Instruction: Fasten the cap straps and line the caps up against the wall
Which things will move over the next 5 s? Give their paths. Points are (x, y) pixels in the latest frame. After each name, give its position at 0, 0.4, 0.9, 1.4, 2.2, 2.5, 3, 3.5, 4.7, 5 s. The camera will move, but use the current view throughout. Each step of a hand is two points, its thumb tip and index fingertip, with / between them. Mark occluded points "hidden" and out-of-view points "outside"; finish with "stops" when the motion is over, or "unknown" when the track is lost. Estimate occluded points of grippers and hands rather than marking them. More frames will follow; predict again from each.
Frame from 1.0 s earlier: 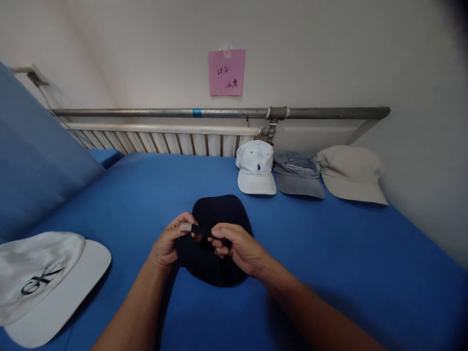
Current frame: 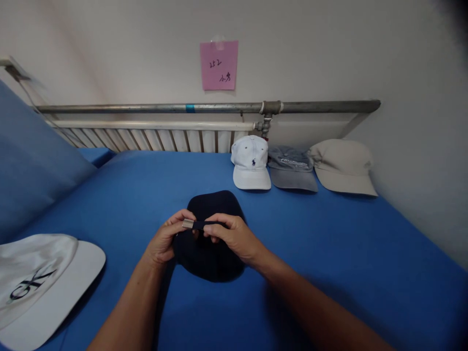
dark navy baseball cap: (211, 239) (212, 240) (215, 239) (213, 239) (213, 242) (213, 243) (214, 242) (214, 244) (215, 249) (215, 249)
left hand: (190, 222)/(192, 221) (194, 223)/(194, 221) (197, 224)/(196, 221) (198, 224)/(197, 221) (200, 233)/(200, 225) (201, 233)/(199, 226) (200, 232)/(198, 228) (197, 224)/(200, 226) (187, 241)/(190, 241) (194, 248)/(188, 245)
right hand: (205, 226)/(201, 229) (205, 228)/(202, 230) (203, 229)/(204, 231) (207, 228)/(206, 224) (207, 230)/(205, 223) (210, 232)/(208, 220) (208, 233)/(206, 224) (210, 235)/(207, 224) (201, 248)/(202, 249) (201, 253)/(202, 251)

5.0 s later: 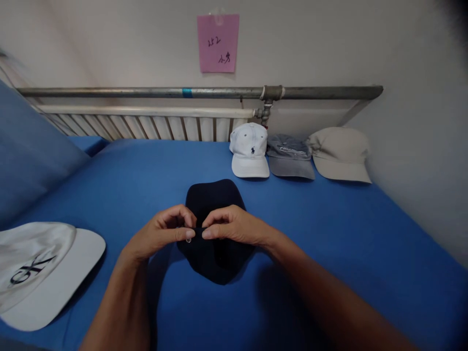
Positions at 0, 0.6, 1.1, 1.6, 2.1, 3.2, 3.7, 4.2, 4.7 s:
left hand: (194, 232)/(188, 229) (195, 239)/(186, 239) (194, 236)/(188, 236) (191, 233)/(193, 230) (196, 232)/(197, 233) (201, 215)/(201, 208) (202, 210)/(198, 206) (202, 208)/(197, 206) (205, 211)/(200, 208)
right hand: (202, 236)/(203, 234) (199, 242)/(203, 239) (201, 235)/(205, 237) (211, 225)/(200, 218) (205, 230)/(203, 228) (210, 221)/(218, 222) (211, 221)/(216, 226) stops

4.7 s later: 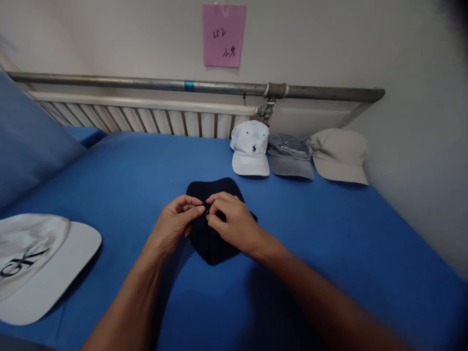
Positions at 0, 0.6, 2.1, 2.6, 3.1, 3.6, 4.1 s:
left hand: (206, 207)/(200, 204) (204, 206)/(198, 205) (206, 211)/(202, 207) (196, 206)/(194, 204) (199, 215)/(200, 211) (203, 212)/(203, 204) (206, 215)/(205, 221)
right hand: (211, 214)/(213, 221) (211, 213)/(210, 219) (213, 211)/(211, 218) (225, 212)/(218, 206) (228, 208)/(224, 212) (226, 205)/(222, 210) (224, 209)/(219, 213)

